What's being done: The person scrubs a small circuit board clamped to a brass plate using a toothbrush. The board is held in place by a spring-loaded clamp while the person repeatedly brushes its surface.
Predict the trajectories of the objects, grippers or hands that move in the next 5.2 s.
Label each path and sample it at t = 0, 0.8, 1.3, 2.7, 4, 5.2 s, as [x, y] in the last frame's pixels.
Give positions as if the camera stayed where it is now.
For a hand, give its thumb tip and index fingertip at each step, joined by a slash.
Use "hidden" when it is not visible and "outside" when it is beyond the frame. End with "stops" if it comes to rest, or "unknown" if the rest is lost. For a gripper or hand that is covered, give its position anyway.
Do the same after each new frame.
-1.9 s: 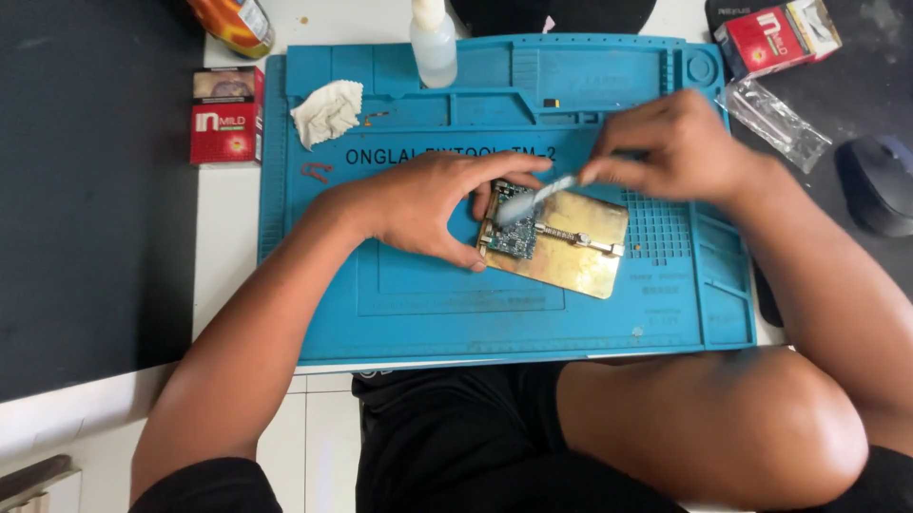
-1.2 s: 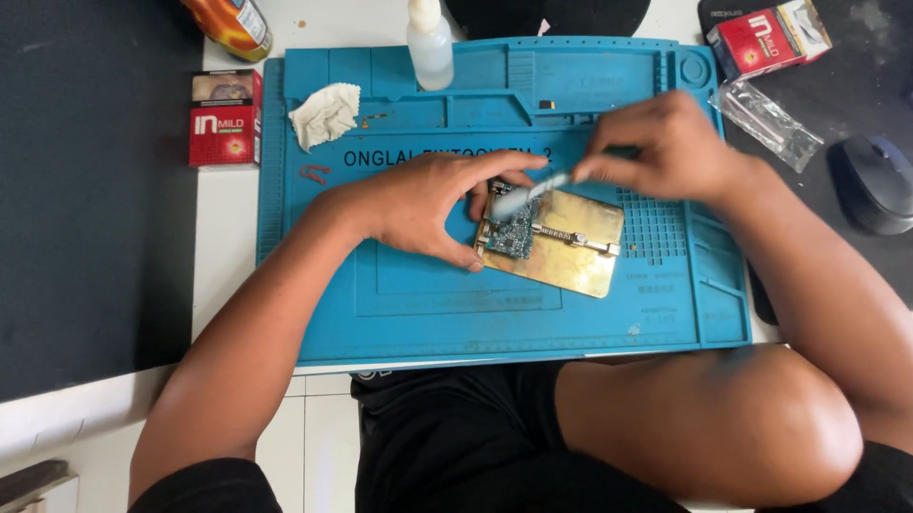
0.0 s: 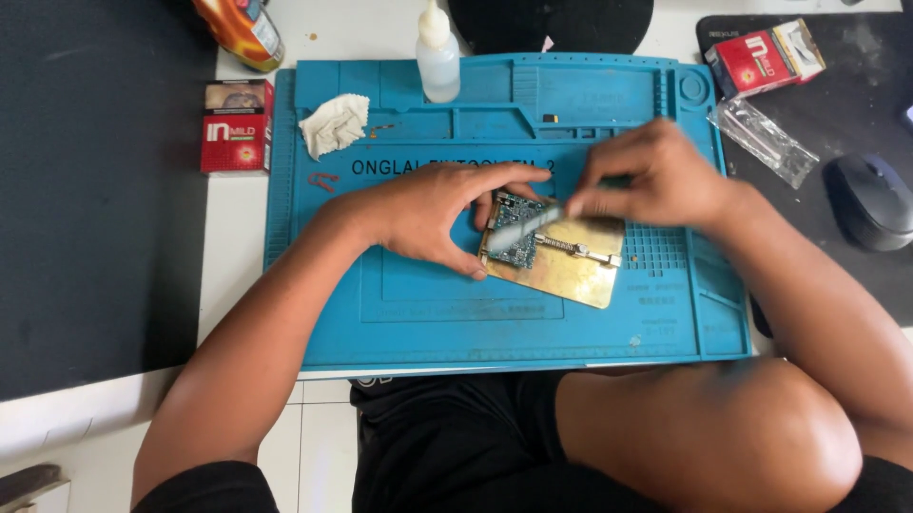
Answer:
green and white toothbrush: [551, 215] [556, 241] [575, 201] [564, 225] [571, 204] [582, 180]
right hand: [569, 220]/[574, 208] [561, 237]/[583, 226] [587, 197]/[606, 192] [570, 219]/[589, 209] [582, 197]/[599, 194] [603, 182]/[611, 172]

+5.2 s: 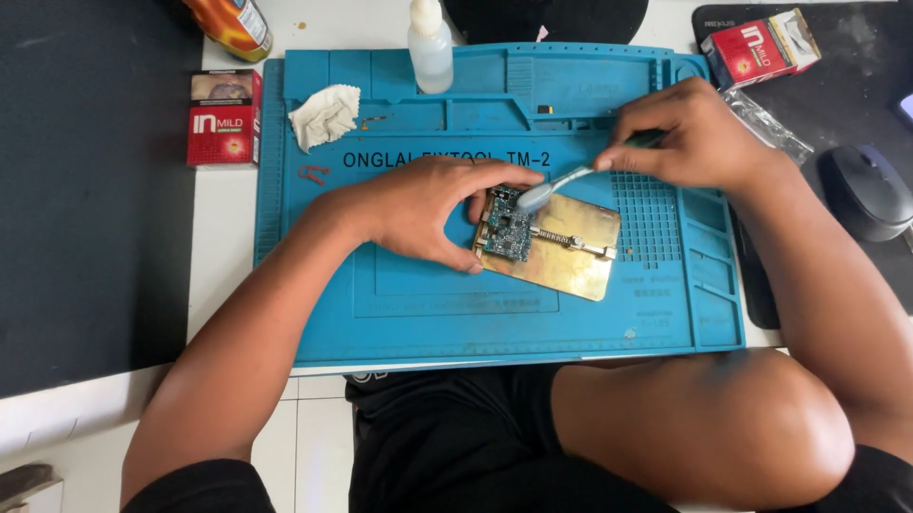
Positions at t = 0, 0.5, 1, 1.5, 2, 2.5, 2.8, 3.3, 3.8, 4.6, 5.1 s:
green and white toothbrush: [579, 172] [558, 194] [537, 228] [570, 173] [552, 204] [552, 211] [540, 231] [565, 184] [566, 176] [551, 198] [546, 210]
left hand: [478, 273]/[537, 181] [475, 276]/[538, 183] [478, 273]/[540, 165] [475, 272]/[538, 162] [474, 272]/[537, 167] stops
right hand: [600, 174]/[608, 164] [580, 194]/[593, 183] [556, 227]/[559, 218] [590, 174]/[604, 166] [562, 196]/[584, 195] [557, 201]/[580, 200] [544, 221]/[566, 216] [578, 180]/[601, 177] [582, 171]/[605, 168] [564, 188]/[587, 186] [550, 203]/[574, 198]

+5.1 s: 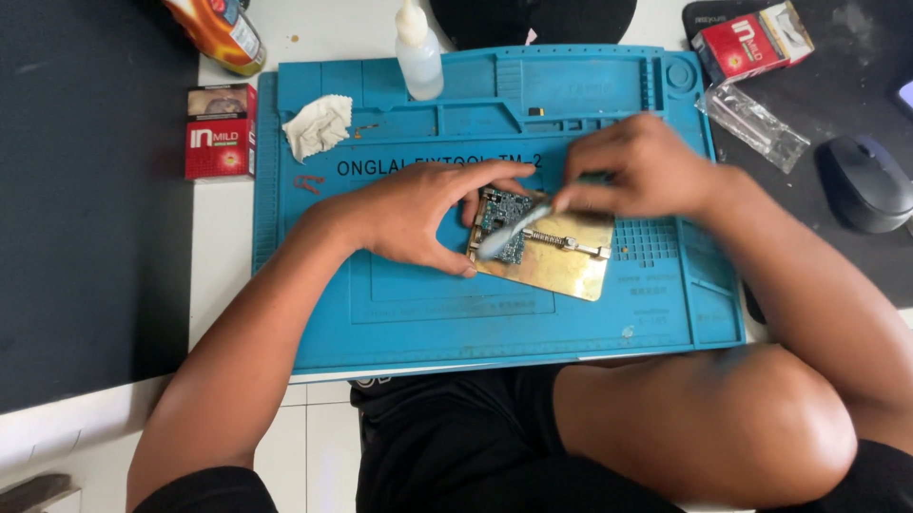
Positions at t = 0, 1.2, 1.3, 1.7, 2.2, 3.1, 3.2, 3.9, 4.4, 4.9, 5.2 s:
green and white toothbrush: [539, 212] [559, 170] [542, 214] [540, 230] [547, 215] [561, 179] [550, 193] [568, 175] [551, 195] [541, 222] [555, 191]
right hand: [543, 205]/[567, 199] [577, 171]/[600, 161] [553, 210]/[576, 206] [546, 220]/[572, 216] [552, 206]/[576, 202] [575, 170]/[603, 170] [564, 186]/[591, 182] [588, 174]/[609, 166] [564, 186]/[590, 186] [545, 218]/[569, 214] [567, 185]/[591, 182]

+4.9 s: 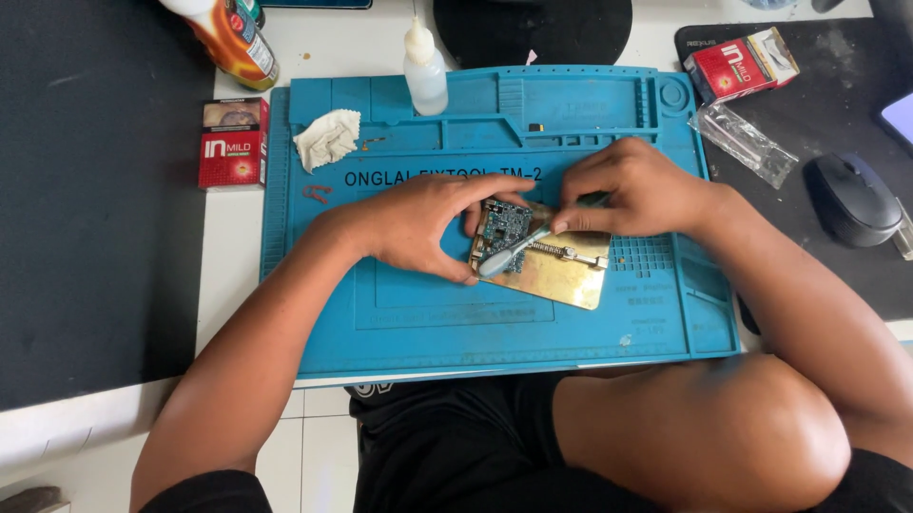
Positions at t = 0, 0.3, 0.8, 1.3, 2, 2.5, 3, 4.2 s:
green and white toothbrush: [541, 232] [555, 202] [559, 197] [556, 200] [574, 181] [554, 205] [537, 233] [540, 229]
right hand: [545, 228]/[568, 225] [566, 197]/[590, 194] [572, 190]/[595, 187] [570, 195]/[593, 192] [594, 181]/[610, 174] [566, 200]/[587, 196] [542, 228]/[563, 221] [543, 225]/[563, 218]

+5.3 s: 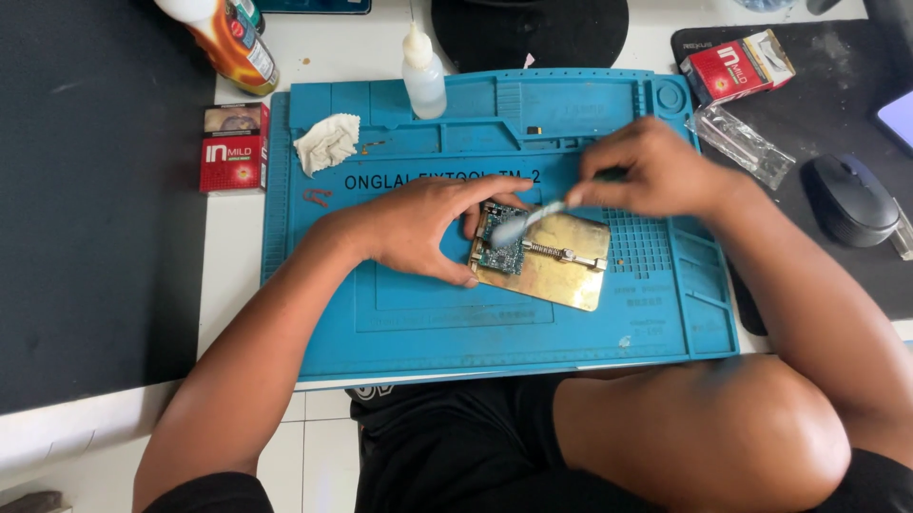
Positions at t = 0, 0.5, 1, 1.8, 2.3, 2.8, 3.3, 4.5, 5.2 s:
green and white toothbrush: [552, 208] [545, 226] [553, 210] [550, 220] [558, 204] [568, 186] [557, 197] [566, 183] [548, 220]
right hand: [567, 199]/[588, 200] [551, 221]/[572, 218] [563, 204]/[584, 202] [557, 216]/[577, 211] [568, 202]/[590, 197] [582, 181]/[605, 181] [573, 197]/[596, 195] [580, 179]/[603, 177] [558, 215]/[579, 213]

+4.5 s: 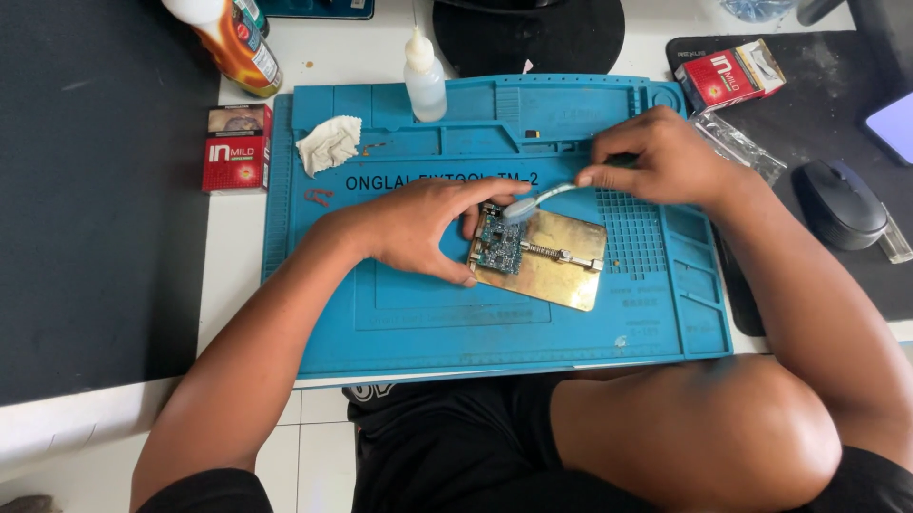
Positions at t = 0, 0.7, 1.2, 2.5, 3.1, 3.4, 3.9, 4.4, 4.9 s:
green and white toothbrush: [564, 187] [546, 224] [563, 190] [553, 202] [549, 215] [536, 244] [551, 212] [564, 185] [541, 222]
right hand: [577, 183]/[599, 181] [556, 218]/[576, 217] [573, 185]/[600, 187] [565, 202]/[585, 199] [559, 208]/[578, 207] [540, 239]/[561, 232] [563, 205]/[584, 205] [577, 181]/[599, 179] [549, 217]/[572, 214]

